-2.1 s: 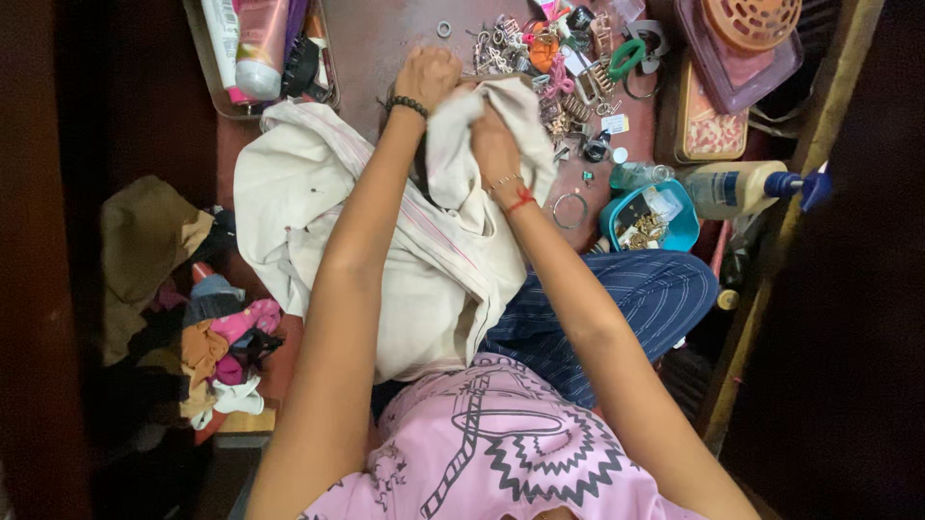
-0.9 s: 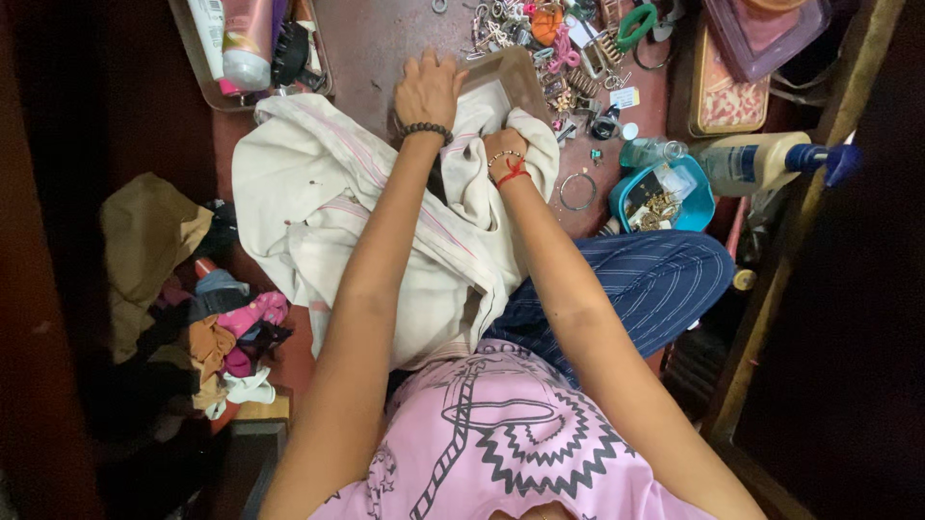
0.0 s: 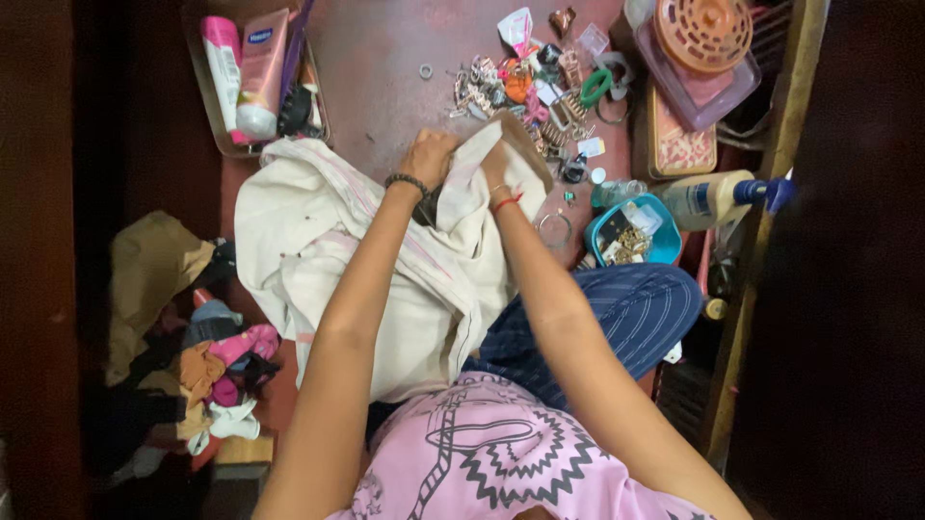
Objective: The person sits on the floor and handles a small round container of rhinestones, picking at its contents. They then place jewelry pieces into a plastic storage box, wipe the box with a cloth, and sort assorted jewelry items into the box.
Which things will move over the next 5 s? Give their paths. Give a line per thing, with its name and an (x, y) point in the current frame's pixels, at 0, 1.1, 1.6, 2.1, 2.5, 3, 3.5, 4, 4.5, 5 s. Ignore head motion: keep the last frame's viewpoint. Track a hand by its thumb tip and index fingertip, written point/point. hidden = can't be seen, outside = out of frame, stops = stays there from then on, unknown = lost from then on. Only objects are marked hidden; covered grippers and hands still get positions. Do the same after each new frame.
translucent brown plastic box: (474, 170) (479, 178) (474, 186) (480, 172) (486, 129) (462, 124) (462, 142) (463, 120) (446, 101) (470, 133)
white cloth with pink stripes: (387, 263) (392, 255) (389, 260) (388, 260) (394, 251) (382, 237) (394, 264) (391, 251) (387, 237) (393, 237)
left hand: (446, 147)/(457, 140) (450, 150)/(455, 138) (424, 167)/(433, 135) (448, 156)/(445, 155) (438, 140)/(432, 132) (442, 141)/(410, 122) (427, 97)/(429, 97) (401, 101)/(400, 99) (482, 159)/(460, 154) (484, 87)/(470, 94)
right hand: (471, 146)/(473, 147) (495, 161)/(501, 155) (496, 157)/(499, 140) (543, 172)/(553, 174) (518, 174)/(521, 178) (532, 158)/(532, 163) (535, 171)/(537, 169) (529, 190)/(533, 194) (569, 178)/(568, 175) (532, 173)/(551, 151)

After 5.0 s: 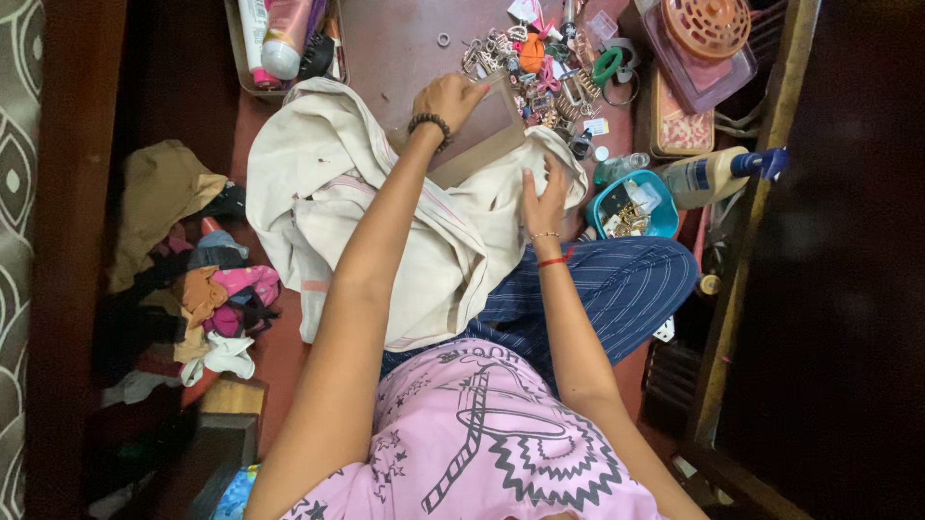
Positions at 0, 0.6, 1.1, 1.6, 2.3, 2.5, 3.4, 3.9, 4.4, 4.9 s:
translucent brown plastic box: (470, 130) (481, 125) (518, 122) (492, 137) (483, 146) (482, 145) (483, 147) (485, 152) (484, 155) (481, 159)
left hand: (487, 86)/(472, 93) (478, 93)/(471, 90) (463, 73)/(451, 104) (504, 94)/(483, 117) (478, 93)/(463, 112) (474, 96)/(462, 110) (481, 98)/(470, 111) (486, 99)/(476, 112) (486, 103)/(474, 116) (486, 110)/(473, 122)
right hand: (526, 174)/(545, 155) (493, 173)/(508, 145) (547, 150)/(587, 97) (530, 146)/(552, 122) (508, 139)/(507, 130) (505, 138)/(506, 130) (505, 146)/(515, 146) (503, 147)/(508, 151) (498, 153)/(507, 151) (506, 148)/(508, 153)

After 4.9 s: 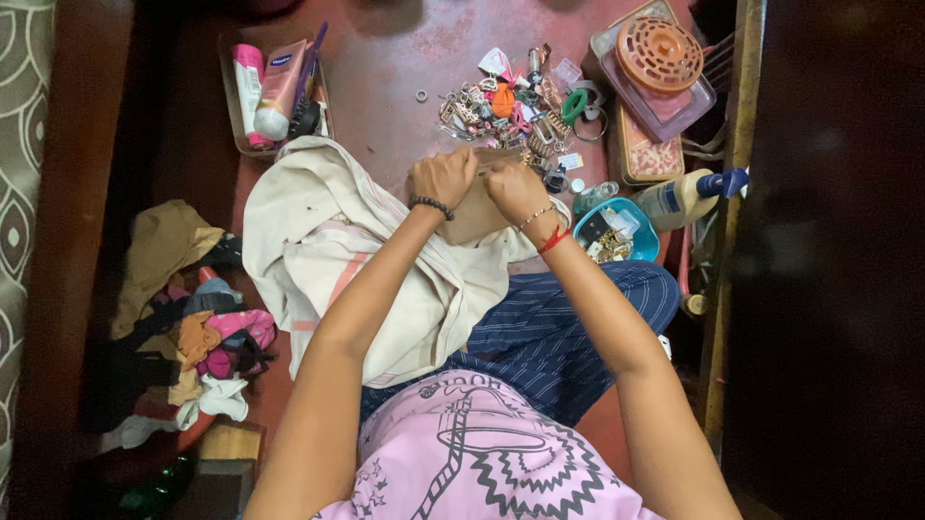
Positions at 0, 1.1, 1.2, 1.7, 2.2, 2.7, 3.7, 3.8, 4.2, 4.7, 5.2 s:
translucent brown plastic box: (473, 195) (473, 193) (472, 191) (475, 190) (476, 190) (476, 192) (482, 191) (482, 192) (485, 194) (481, 187) (479, 176)
left hand: (473, 151)/(462, 163) (488, 146)/(479, 155) (487, 146)/(480, 154) (493, 144)/(482, 152) (497, 145)/(487, 152) (496, 146)/(486, 154) (492, 143)/(482, 151) (492, 143)/(480, 151) (487, 145)/(477, 152) (492, 132)/(480, 144) (496, 129)/(480, 134)

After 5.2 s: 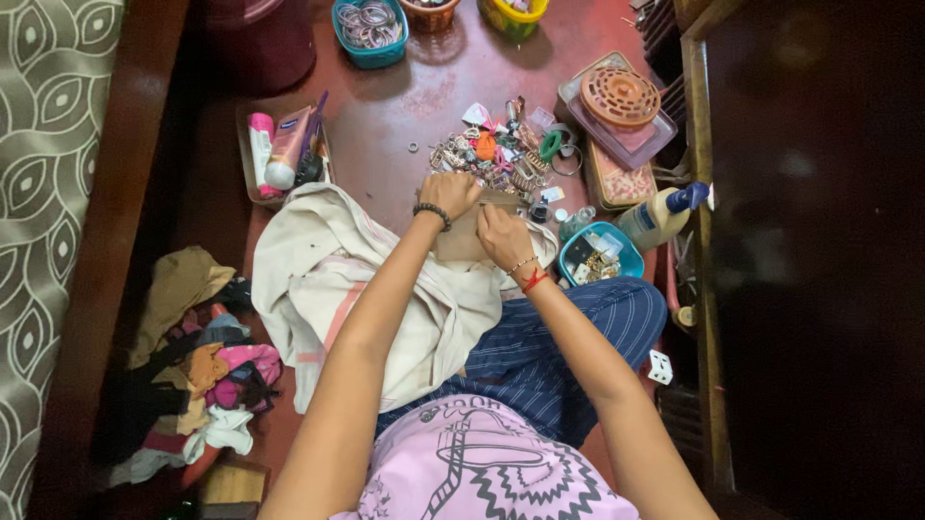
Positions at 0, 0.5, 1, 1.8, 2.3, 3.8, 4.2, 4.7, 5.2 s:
translucent brown plastic box: (468, 225) (465, 225) (463, 221) (466, 220) (467, 225) (468, 248) stops
left hand: (479, 183)/(466, 190) (476, 185)/(463, 191) (476, 183)/(466, 188) (484, 181)/(475, 186) (484, 188)/(476, 192) (493, 215)/(485, 220) (489, 216)/(482, 221) (493, 219)/(484, 226) (485, 212)/(476, 218)
right hand: (482, 227)/(486, 225) (481, 229)/(485, 221) (483, 232)/(485, 230) (490, 228)/(493, 221) (493, 226)/(496, 219) (502, 246)/(507, 246) (496, 251)/(500, 247) (496, 254)/(501, 253) (495, 249)/(495, 239)

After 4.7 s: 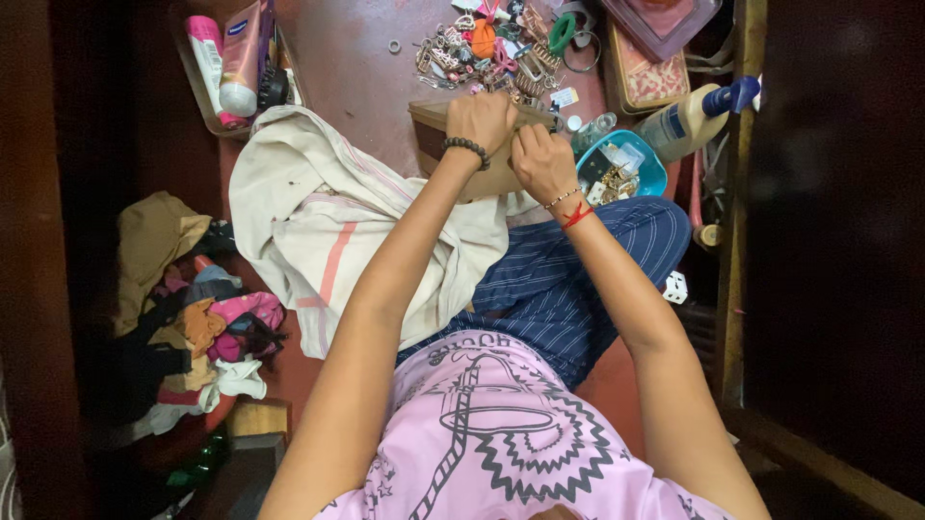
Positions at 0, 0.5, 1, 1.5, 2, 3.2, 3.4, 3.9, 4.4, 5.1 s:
left hand: (510, 103)/(498, 112) (501, 93)/(489, 101) (503, 95)/(491, 103) (502, 98)/(492, 104) (509, 87)/(494, 84) (491, 88)/(478, 100) (492, 89)/(477, 103) (497, 89)/(482, 100) (498, 92)/(485, 105) (501, 109)/(488, 119)
right hand: (515, 154)/(522, 152) (516, 148)/(517, 134) (514, 151)/(518, 150) (536, 131)/(542, 126) (511, 146)/(515, 142) (524, 145)/(527, 139) (508, 152)/(507, 136) (508, 145)/(506, 135) (509, 144)/(510, 129) (534, 117)/(536, 104)

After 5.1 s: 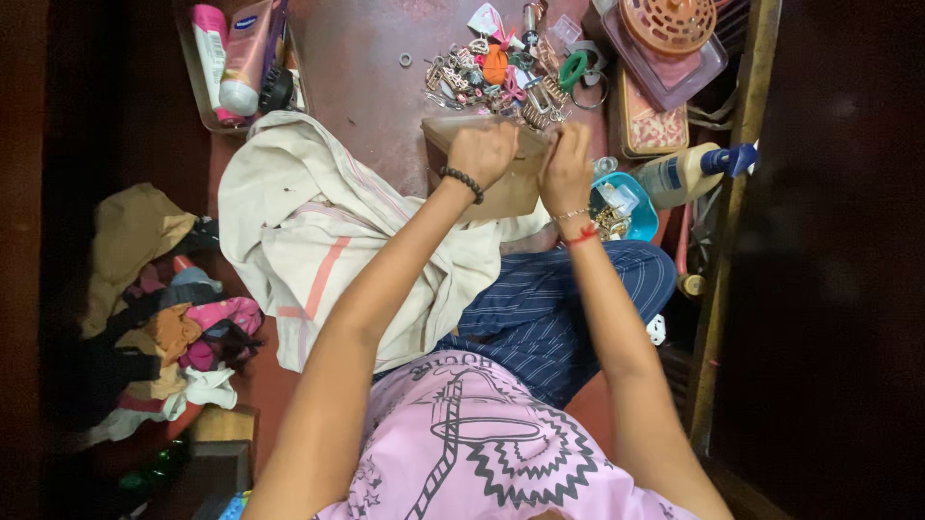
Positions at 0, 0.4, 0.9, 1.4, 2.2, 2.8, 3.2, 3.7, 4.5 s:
left hand: (516, 132)/(502, 140) (518, 124)/(501, 126) (521, 127)/(499, 134) (527, 138)/(508, 147) (537, 138)/(518, 142) (522, 168)/(529, 152) (521, 157)/(519, 149) (513, 147)/(515, 134) (511, 145)/(514, 138)
right hand: (548, 144)/(552, 133) (515, 178)/(521, 162) (516, 170)/(519, 163) (524, 172)/(526, 155) (532, 166)/(534, 154) (534, 175)/(544, 162) (534, 169)/(543, 155) (523, 172)/(539, 147) (520, 168)/(534, 143)

